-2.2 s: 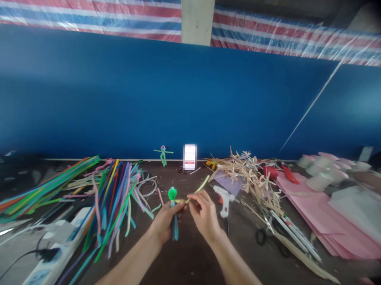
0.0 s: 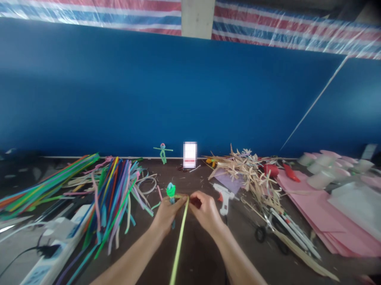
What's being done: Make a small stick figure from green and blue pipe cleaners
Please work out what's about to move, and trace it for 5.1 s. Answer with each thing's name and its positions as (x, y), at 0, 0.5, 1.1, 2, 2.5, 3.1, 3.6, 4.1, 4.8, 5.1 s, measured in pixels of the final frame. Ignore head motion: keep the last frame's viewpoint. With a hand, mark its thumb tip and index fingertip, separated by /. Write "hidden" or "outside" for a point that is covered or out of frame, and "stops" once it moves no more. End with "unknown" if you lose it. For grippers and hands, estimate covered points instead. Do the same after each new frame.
yellow pipe cleaner: (180, 237) (202, 184) (204, 180) (197, 242) (194, 222) (200, 185) (182, 198) (197, 234) (194, 241) (208, 179)
right hand: (191, 204)/(190, 204) (192, 194)/(193, 208) (194, 201)/(188, 196) (189, 202)/(189, 210) (191, 203)/(191, 204) (194, 196)/(194, 206) (192, 200)/(188, 200) (189, 202)/(187, 207) (192, 204)/(190, 204) (191, 201)/(193, 208)

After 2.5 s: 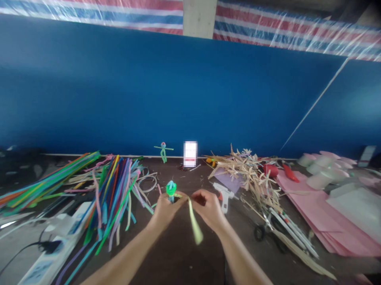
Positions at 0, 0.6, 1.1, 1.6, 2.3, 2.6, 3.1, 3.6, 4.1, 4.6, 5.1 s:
yellow pipe cleaner: (194, 220) (200, 183) (183, 196) (197, 231) (194, 238) (209, 178) (198, 174) (183, 195) (198, 225) (200, 220) (185, 237)

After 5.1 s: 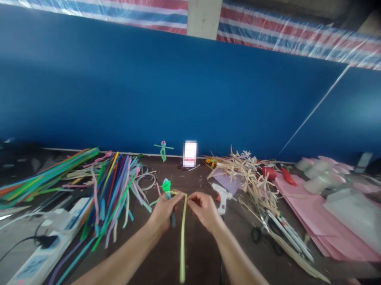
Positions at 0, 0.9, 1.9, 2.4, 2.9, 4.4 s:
yellow pipe cleaner: (183, 236) (199, 180) (180, 215) (179, 207) (181, 208) (192, 203)
black-handled scissors: (263, 228) (263, 228) (266, 231) (252, 226) (234, 219) (189, 201)
left hand: (183, 193)/(181, 198) (185, 200)/(185, 204) (181, 187)/(180, 188) (178, 185)/(180, 186) (180, 183)/(182, 186) (185, 191)/(189, 194)
right hand: (189, 201)/(187, 204) (192, 200)/(189, 203) (266, 240)/(268, 237) unknown

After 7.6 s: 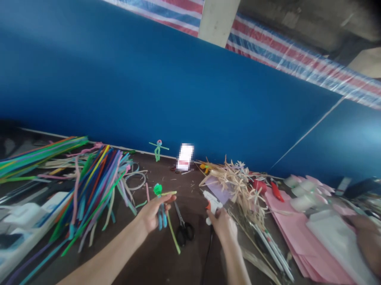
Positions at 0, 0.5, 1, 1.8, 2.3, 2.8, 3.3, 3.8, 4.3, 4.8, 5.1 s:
green and blue pipe cleaner figure: (160, 196) (161, 200) (158, 198) (156, 195) (157, 194) (157, 196) (157, 196) (164, 200) (172, 205) (177, 202) (165, 206)
white hot glue gun: (213, 203) (204, 203) (199, 201) (199, 201) (200, 202) (200, 202) (200, 202) (224, 203) (224, 209) stops
left hand: (171, 195)/(172, 194) (171, 196)/(172, 196) (169, 197)/(170, 197) (170, 197)/(169, 199) (171, 196)/(170, 197) (171, 197)/(171, 198) (171, 197)/(171, 199) (177, 202)/(178, 202) (184, 212)/(184, 213) (177, 207)/(176, 208) (170, 210)/(169, 210)
right hand: (210, 211)/(215, 214) (205, 212)/(207, 210) (199, 213)/(203, 206) (201, 215)/(205, 206) (203, 216)/(205, 206) (203, 216)/(206, 207) (203, 216)/(205, 206) (226, 210)/(229, 209) (189, 208)/(186, 208) (192, 206)/(191, 210) (172, 225)/(172, 227)

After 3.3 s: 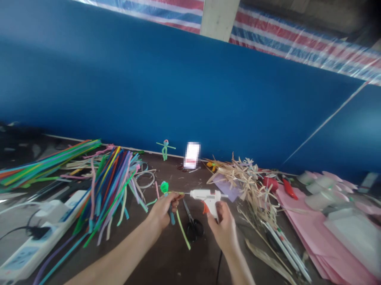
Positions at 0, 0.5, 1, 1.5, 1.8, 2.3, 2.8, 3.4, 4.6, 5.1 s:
green and blue pipe cleaner figure: (166, 193) (172, 197) (180, 202) (185, 199) (174, 203) (155, 194) (165, 196) (171, 199) (173, 206) (174, 206)
yellow pipe cleaner: (182, 228) (182, 228) (182, 228) (182, 228) (182, 228) (182, 228) (183, 207) (171, 205) (172, 210) (174, 211)
white hot glue gun: (208, 199) (232, 200) (233, 207) stops
left hand: (179, 195)/(179, 196) (185, 199)/(186, 199) (192, 209)/(192, 210) (185, 204)/(184, 205) (179, 207)/(178, 207) (158, 196)/(160, 193) (165, 197)/(169, 195) (172, 201)/(172, 201) (173, 205)/(174, 209) (172, 206)/(171, 210)
right hand: (211, 213)/(213, 204) (235, 208)/(238, 207) (197, 205)/(195, 205) (200, 203)/(199, 207) (181, 222)/(181, 224) (180, 219)/(180, 215) (194, 213)/(192, 214) (180, 206)/(178, 208) (176, 209)/(178, 213) (178, 210)/(178, 213)

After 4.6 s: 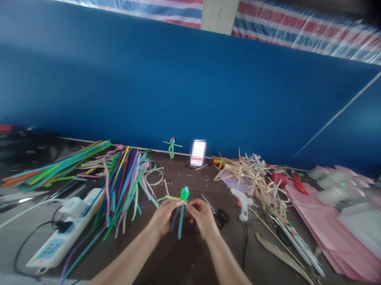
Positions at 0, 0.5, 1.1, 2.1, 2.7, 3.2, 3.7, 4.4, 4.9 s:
green and blue pipe cleaner figure: (183, 202) (184, 202) (185, 201) (191, 201) (188, 201) (187, 204) (187, 209) (191, 205) (188, 201)
yellow pipe cleaner: (187, 204) (188, 204) (188, 203) (204, 224) hidden hidden (224, 212) (222, 210) (221, 203)
left hand: (184, 201)/(184, 205) (182, 202)/(181, 206) (185, 204)/(184, 203) (177, 195)/(179, 192) (189, 200)/(189, 206) (189, 203)/(186, 210) (189, 207)/(183, 213) (187, 208)/(186, 213) (183, 204)/(183, 211)
right hand: (186, 205)/(188, 209) (188, 206)/(188, 209) (188, 204)/(189, 208) (194, 200)/(194, 204) (192, 202)/(191, 204) (193, 206)/(188, 206) (195, 210)/(190, 212) (197, 209)/(194, 209) (194, 205)/(191, 209)

